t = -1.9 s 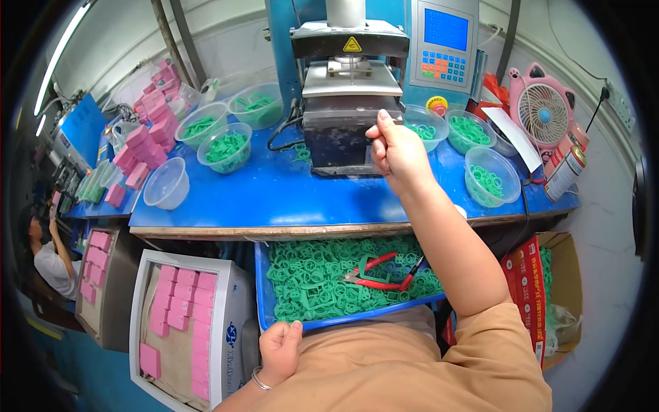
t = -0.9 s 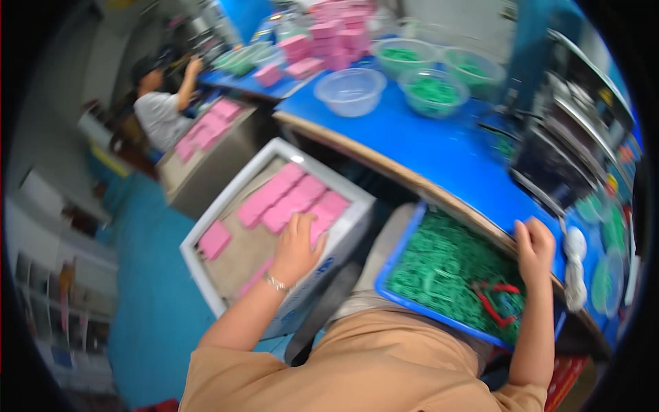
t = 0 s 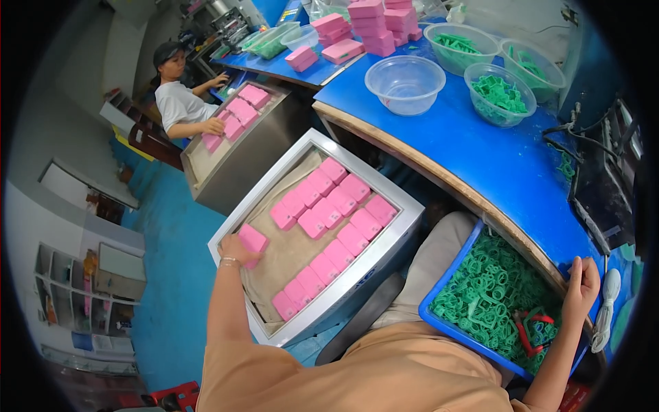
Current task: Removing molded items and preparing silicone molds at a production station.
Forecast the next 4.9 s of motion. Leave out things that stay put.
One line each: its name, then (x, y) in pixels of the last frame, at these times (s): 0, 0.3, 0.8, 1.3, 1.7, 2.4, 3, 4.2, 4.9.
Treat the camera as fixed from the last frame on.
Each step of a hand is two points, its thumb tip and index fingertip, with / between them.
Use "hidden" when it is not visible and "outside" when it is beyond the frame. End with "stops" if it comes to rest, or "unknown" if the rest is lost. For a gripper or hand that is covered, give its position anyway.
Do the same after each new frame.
pink silicone mold: (251, 243) (251, 230) (537, 325) (529, 332) (522, 331) (514, 323) (495, 323) (468, 355) (447, 326)
green molded frame: hidden hidden hidden hidden hidden (489, 307) (475, 295) (478, 356) (510, 356)
left hand: (260, 258)/(236, 240) (251, 229)/(269, 215) (491, 366)/(530, 299) (497, 359)/(509, 295) (496, 350)/(502, 296) (468, 318)/(464, 292) (442, 289)/(501, 256) (477, 294)/(504, 326) (419, 364)/(440, 311)
right hand: (577, 260)/(574, 276) (526, 300)/(533, 290) (512, 342)/(519, 292) (491, 338)/(516, 317) (495, 333)/(509, 316) (523, 326)/(522, 301) (486, 349)/(485, 318) (495, 357)/(505, 345) (506, 387)/(514, 380)

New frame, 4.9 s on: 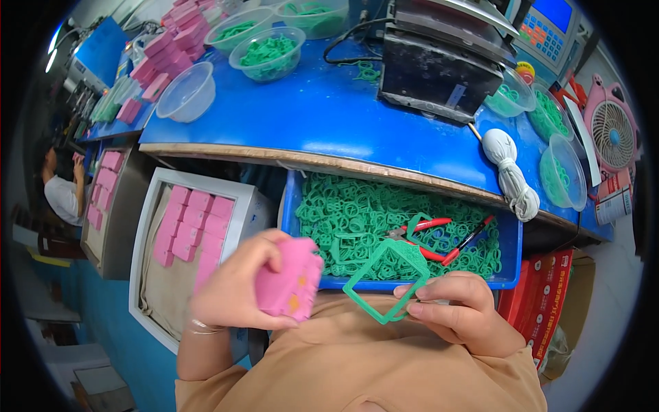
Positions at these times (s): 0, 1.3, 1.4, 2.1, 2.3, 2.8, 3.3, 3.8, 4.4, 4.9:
pink silicone mold: (289, 279) (343, 126) stops
green molded frame: (386, 281) (382, 265) (383, 265) (394, 265) (394, 261) (390, 259) (387, 257) (389, 249) (383, 248) (385, 263)
left hand: (293, 327)/(276, 268) (373, 250)/(388, 242) (374, 252)/(389, 243) (365, 254)/(379, 264) (370, 257)/(381, 266) (362, 260)/(366, 264) (357, 249)/(363, 257) (372, 258)/(375, 274) (364, 253)/(360, 292) (369, 271)/(373, 248)
right hand: (413, 314)/(407, 304) (404, 272)/(410, 273) (403, 272)/(409, 278) (416, 254)/(414, 277) (420, 252)/(413, 276) (421, 257)/(412, 282) (412, 252)/(417, 282) (414, 247)/(416, 277) (399, 273)/(403, 255) (402, 272)/(408, 264)

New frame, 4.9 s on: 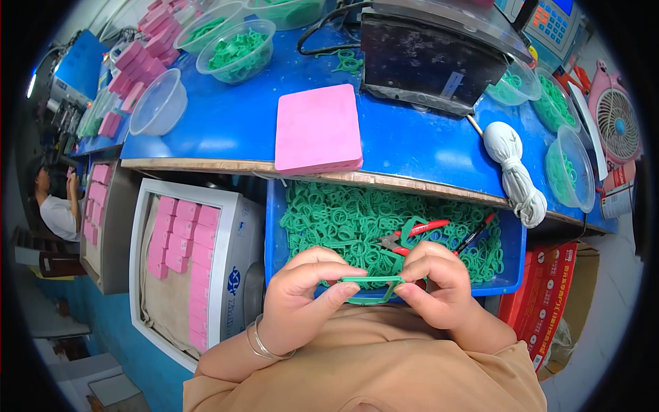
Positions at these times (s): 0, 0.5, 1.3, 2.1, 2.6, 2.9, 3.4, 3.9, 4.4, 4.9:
pink silicone mold: (318, 130) (318, 130) (318, 130) (318, 130) (319, 124) (349, 178) (273, 255) (294, 257) (332, 297) (338, 283)
green molded frame: (372, 284) (370, 308) (373, 295) outside hidden hidden hidden hidden hidden hidden
white cloth powder pouch: (513, 171) (513, 171) (513, 171) (513, 171) (513, 171) (513, 171) (513, 171) (513, 171) (513, 171) (431, 299)
left hand: (356, 291)/(359, 267) (342, 274)/(360, 288) (351, 281)/(359, 293) outside (325, 194)/(315, 85) (347, 233)/(328, 119) (186, 227)/(290, 163) (224, 223)/(325, 191) (264, 255)/(376, 257) (282, 230)/(375, 237)
right hand: (393, 290)/(399, 281) (396, 279)/(397, 291) (392, 264)/(389, 275) (383, 240)/(388, 251) (375, 245)/(374, 259) (384, 266)/(415, 204) (348, 314)/(341, 305) (348, 332)/(335, 312) (479, 225)/(502, 216) (472, 255)/(477, 250)

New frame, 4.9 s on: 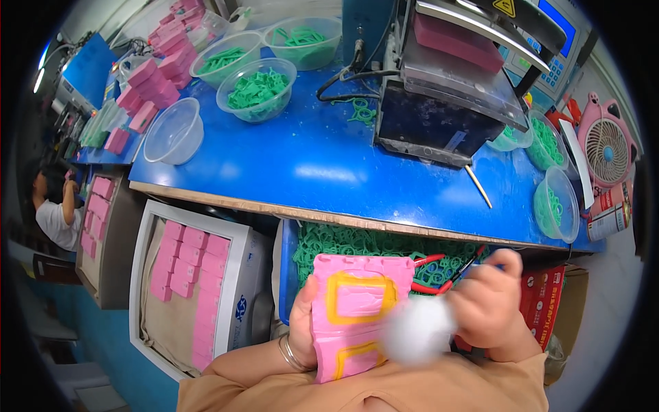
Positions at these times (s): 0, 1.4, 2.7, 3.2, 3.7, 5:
pink silicone mold: (357, 314) (313, 328) (293, 370) (306, 363) (303, 282) (371, 314)
white cloth powder pouch: (432, 324) (510, 287) (371, 357) (414, 353) (504, 195) (505, 203)
left hand: (309, 269)/(385, 274) (254, 310)/(352, 271) (297, 339)/(287, 281) (297, 379)/(283, 270) (267, 320)/(325, 244) (363, 337)/(367, 304)
right hand: (467, 287)/(472, 283) (432, 337)/(461, 307) (411, 357)/(424, 335) (411, 361)/(430, 334) (493, 220)/(514, 208) (390, 327)/(389, 297)

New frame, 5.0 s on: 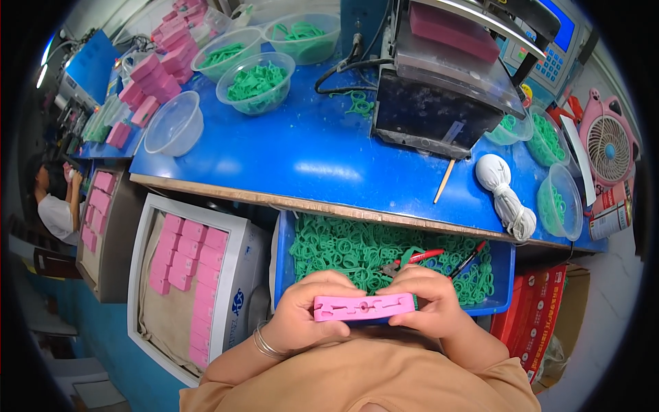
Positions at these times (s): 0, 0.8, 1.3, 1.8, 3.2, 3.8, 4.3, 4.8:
pink silicone mold: (364, 307) (360, 301) (351, 293) (356, 300) (351, 322) (238, 242) (364, 216) (366, 228)
pink silicone mold: (453, 34) (453, 34) (453, 34) (453, 34) (453, 34) (471, 60) (416, 236) (350, 170)
clear plastic plate: (453, 69) (453, 69) (453, 69) (453, 69) (453, 69) (454, 113) (361, 283) (358, 282)
left hand: (355, 331)/(360, 297) (352, 325)/(352, 290) (349, 316)/(341, 280) (357, 323)/(345, 289) (351, 363)/(388, 293) (258, 308)/(247, 200) (355, 262)/(375, 179) (363, 267)/(358, 205)
right hand: (384, 321)/(384, 290) (381, 315)/(381, 283) (380, 299)/(386, 279) (380, 304)/(404, 275) (348, 368)/(326, 275) (499, 162)/(453, 151) (392, 303)/(361, 265) (387, 328)/(355, 292)

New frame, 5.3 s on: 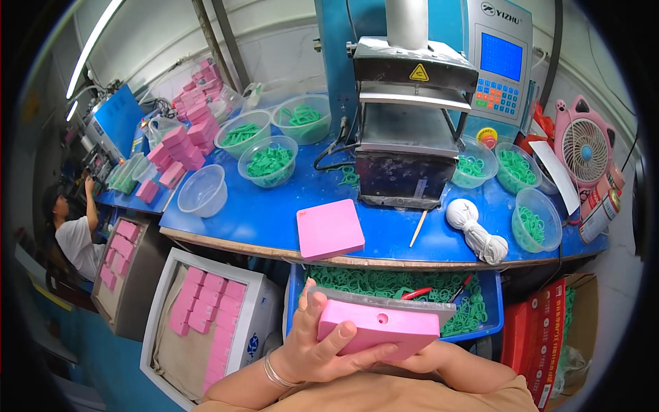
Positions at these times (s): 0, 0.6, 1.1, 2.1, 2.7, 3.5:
pink silicone mold: (379, 330) (378, 304) (421, 164) (412, 114) hidden hidden
pink silicone mold: (329, 229) (329, 229) (329, 229) hidden (347, 226) (347, 223)
clear plastic plate: (383, 308) (379, 304) (420, 224) (412, 140) (410, 147) (401, 141)
left hand: (377, 350)/(381, 331) (384, 338)/(367, 290) (340, 256)/(313, 207) unknown
right hand: (381, 355)/(364, 338) (383, 350)/(367, 335) (459, 258)/(416, 232) (450, 148)/(432, 156) (440, 146)/(423, 169) (434, 132)/(439, 159)

